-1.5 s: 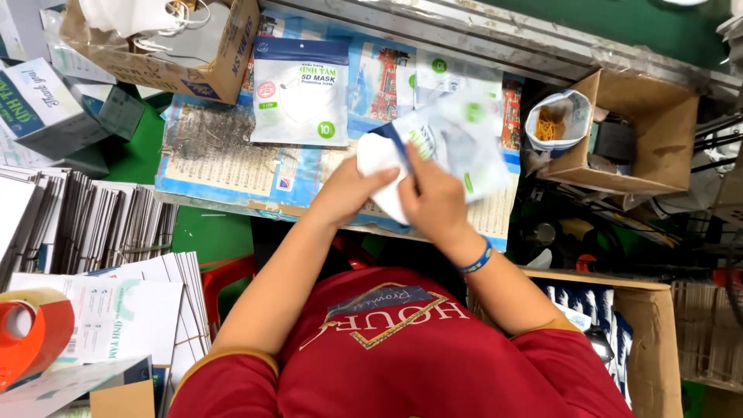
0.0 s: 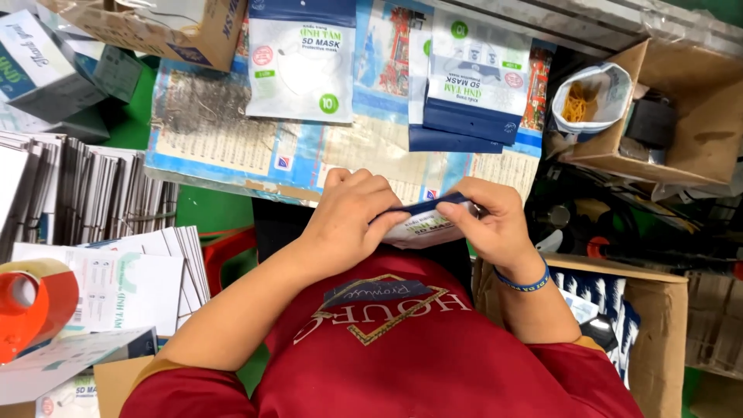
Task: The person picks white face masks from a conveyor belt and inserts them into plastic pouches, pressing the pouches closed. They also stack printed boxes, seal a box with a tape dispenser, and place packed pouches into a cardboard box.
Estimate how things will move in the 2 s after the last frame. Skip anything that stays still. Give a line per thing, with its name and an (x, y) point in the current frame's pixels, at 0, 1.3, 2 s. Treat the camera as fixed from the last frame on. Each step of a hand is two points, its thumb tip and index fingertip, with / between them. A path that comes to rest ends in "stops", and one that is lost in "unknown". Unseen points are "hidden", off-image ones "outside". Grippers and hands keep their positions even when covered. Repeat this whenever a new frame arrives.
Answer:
5D mask plastic pouch with blue top: (427, 224) (297, 114) (268, 11)
left hand: (403, 223)/(394, 215) (273, 36)/(276, 32) (311, 101)/(312, 52)
right hand: (444, 209)/(445, 209) (429, 144)/(424, 123) (454, 111)/(457, 87)

